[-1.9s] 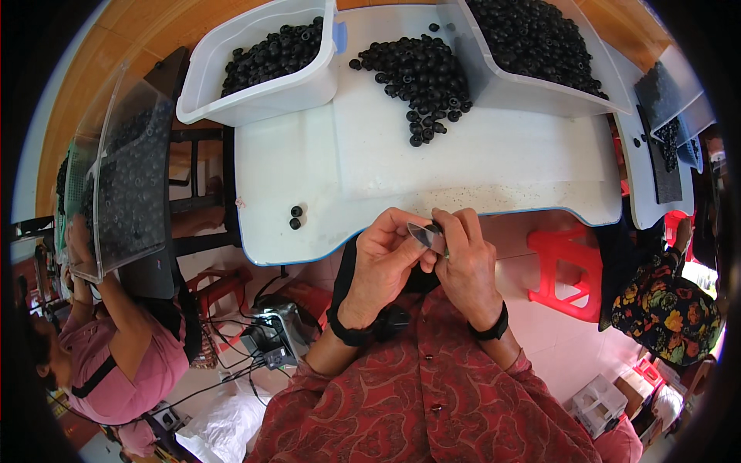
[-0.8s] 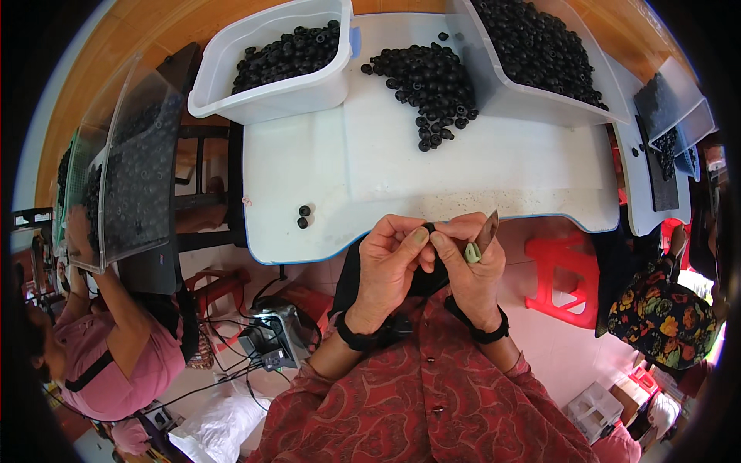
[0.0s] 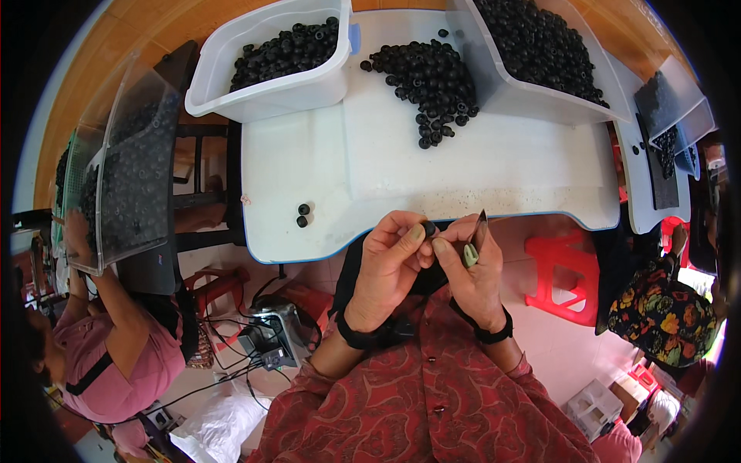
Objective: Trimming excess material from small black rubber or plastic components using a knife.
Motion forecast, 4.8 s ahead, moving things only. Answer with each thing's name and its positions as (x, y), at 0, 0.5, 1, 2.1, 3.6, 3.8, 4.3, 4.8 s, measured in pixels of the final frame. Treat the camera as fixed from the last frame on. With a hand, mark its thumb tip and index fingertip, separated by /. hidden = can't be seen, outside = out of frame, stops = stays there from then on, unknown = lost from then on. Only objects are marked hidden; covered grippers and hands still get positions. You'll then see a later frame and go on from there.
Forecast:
small knife with pale green handle: (474, 245) (439, 241) (432, 241) (437, 228) (459, 247) (432, 245) stops
small black rubber cap: (428, 229) (426, 232) (429, 230) (431, 246) (424, 233) stops
left hand: (415, 229)/(421, 221) (411, 229)/(423, 220) (413, 232)/(423, 223) (420, 247)/(425, 237) (408, 229)/(417, 228) (408, 232)/(418, 229) stops
right hand: (440, 243)/(446, 239) (441, 246)/(440, 222) (438, 242)/(439, 219) (446, 235)/(448, 217) (446, 238)/(446, 224) (441, 249)/(436, 223) stops

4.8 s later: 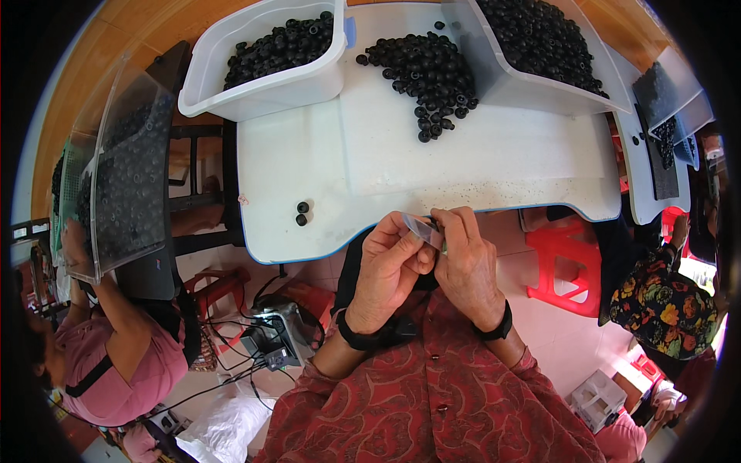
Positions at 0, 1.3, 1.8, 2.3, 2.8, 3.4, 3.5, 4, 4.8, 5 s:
small knife with pale green handle: (434, 237) (473, 233) (473, 241) (474, 234) (483, 227) (484, 229) (461, 243) (430, 242) (465, 236) (454, 241)
small black rubber cap: (428, 222) (427, 225) (423, 223) (425, 227) (431, 228) (428, 229) (423, 230) (425, 230) (414, 227) (412, 225)
left hand: (413, 231)/(422, 223) (412, 227)/(420, 223) (413, 225)/(416, 220) (408, 220)/(419, 224) (420, 228)/(426, 215) (414, 226)/(426, 216) (411, 226)/(422, 217) (411, 235)/(418, 222) (398, 225)/(406, 226) (400, 223)/(405, 225)
right hand: (442, 239)/(441, 213) (442, 229)/(439, 214) (431, 234)/(434, 222) (430, 236)/(436, 231) (440, 234)/(442, 236) (452, 225)/(446, 228) (446, 231)/(444, 216) (439, 243)/(435, 214) (430, 236)/(427, 219) (422, 234)/(422, 221)

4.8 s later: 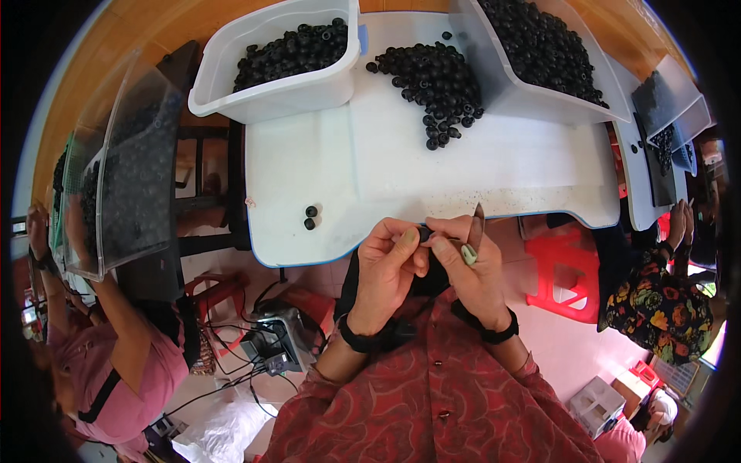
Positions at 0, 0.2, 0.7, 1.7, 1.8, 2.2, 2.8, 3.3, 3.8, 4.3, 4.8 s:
small knife with pale green handle: (472, 243) (463, 248) (451, 257) (482, 239) (485, 243) (491, 250) (494, 242) (494, 230) (505, 227) (497, 226) (493, 222)
small black rubber cap: (424, 234) (421, 232) (421, 234) (437, 257) (435, 255) (434, 256) (442, 249) (410, 177) hidden hidden hidden
small black rubber cap: hidden hidden hidden hidden hidden hidden hidden hidden hidden (429, 145) (424, 161)
left hand: (408, 231)/(415, 233) (410, 230)/(415, 232) (406, 230)/(412, 233) (423, 248)/(428, 248) (419, 246)/(426, 247) (419, 247)/(426, 248) (431, 238)/(434, 241) (391, 163)/(397, 173) (351, 117)/(355, 112) (432, 150)/(421, 139) (435, 169)/(425, 157)
right hand: (439, 243)/(436, 226) (431, 241)/(431, 228) (425, 250)/(432, 245) (450, 240)/(443, 249) (454, 241)/(445, 250) (449, 253)/(445, 255) (453, 240)/(456, 253) (464, 229)/(455, 238) (477, 221)/(473, 234) (471, 222)/(466, 233) (467, 219)/(464, 230)

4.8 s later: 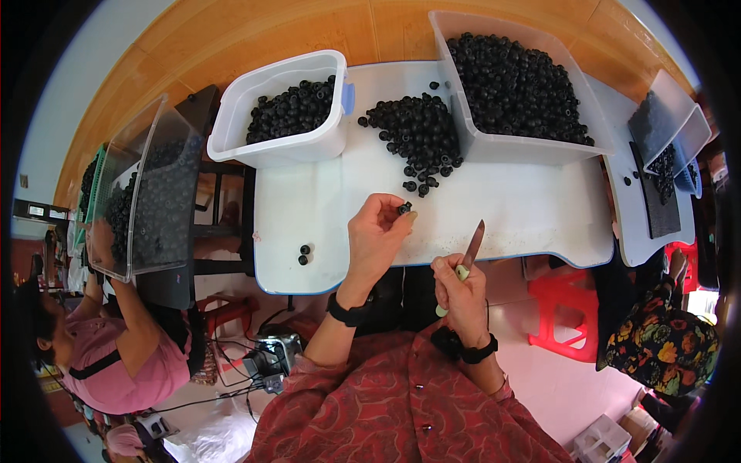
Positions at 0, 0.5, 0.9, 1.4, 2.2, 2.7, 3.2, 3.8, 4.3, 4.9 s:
small knife with pale green handle: (465, 264) (471, 267) (473, 269) (473, 267) (474, 272) (449, 285) (428, 280) (428, 278) (433, 273) (466, 270)
small black rubber cap: (404, 208) (415, 249) (429, 262) (431, 268) (430, 268) (426, 265) (426, 268) (425, 268) (420, 280) (423, 273)
left hand: (413, 215)/(405, 204) (410, 250)/(416, 235) (417, 259)/(427, 248) (420, 265)/(429, 257) (419, 266)/(427, 259) (414, 263)/(424, 257) (418, 273)/(425, 260) (417, 273)/(422, 262) (412, 281)/(416, 271) (416, 275)/(416, 264)
right hand: (440, 262)/(438, 271) (442, 260)/(437, 252) (439, 264)/(437, 259) (444, 265)/(438, 266) (442, 268)/(439, 270) (441, 276)/(443, 261) (435, 284)/(435, 262) (433, 282)/(436, 261) (437, 279)/(438, 260) (434, 267)/(431, 270)

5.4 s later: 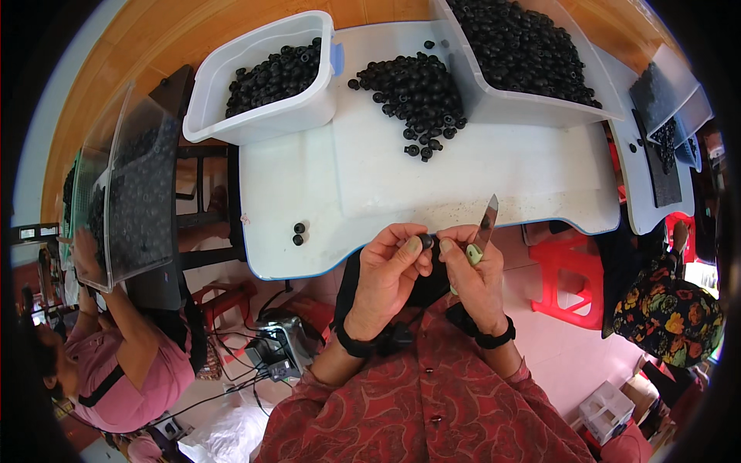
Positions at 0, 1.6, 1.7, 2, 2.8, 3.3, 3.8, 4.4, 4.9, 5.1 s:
small knife with pale green handle: (478, 244) (465, 244) (467, 244) (473, 255) (478, 254) (478, 258) (473, 268) (477, 258) stops
left hand: (416, 241)/(421, 230) (414, 248)/(416, 235) (413, 247)/(415, 235) (410, 244)/(417, 234) (421, 256)/(425, 241) (422, 252)/(425, 234) (415, 246)/(423, 233) (414, 249)/(426, 236) stops
right hand: (449, 244)/(445, 241) (443, 241)/(445, 227) (441, 242)/(441, 228) (432, 253)/(433, 236) (438, 250)/(443, 246) (435, 253)/(439, 247) (432, 257)/(438, 256) (436, 255)/(440, 255) (449, 251)/(445, 257) (452, 247)/(445, 248)

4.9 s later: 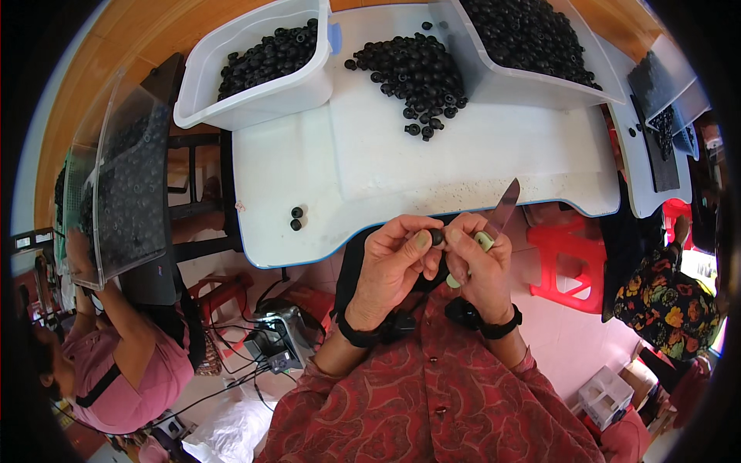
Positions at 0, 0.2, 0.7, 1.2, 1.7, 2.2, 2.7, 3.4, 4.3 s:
small knife with pale green handle: (490, 233) (484, 234) (433, 243) (430, 243) (440, 227) (473, 231) (476, 234) (426, 243) (427, 250)
small black rubber cap: (435, 236) (433, 233) (428, 229) (425, 230) (430, 257) (422, 233) (420, 232) (420, 229) (407, 235)
left hand: (422, 236)/(435, 223) (419, 231)/(434, 221) (414, 234)/(425, 217) (414, 236)/(419, 220) (417, 254)/(419, 246) (413, 236)/(417, 225) (406, 230)/(414, 226) (401, 233)/(409, 224) (400, 241)/(400, 229)
right hand: (454, 232)/(451, 238) (457, 228)/(449, 229) (440, 246)/(439, 219) (436, 246)/(439, 219) (442, 233)/(445, 215) (437, 228)/(432, 235) (438, 237)/(433, 237) (437, 244)/(431, 214) (433, 242)/(432, 221)

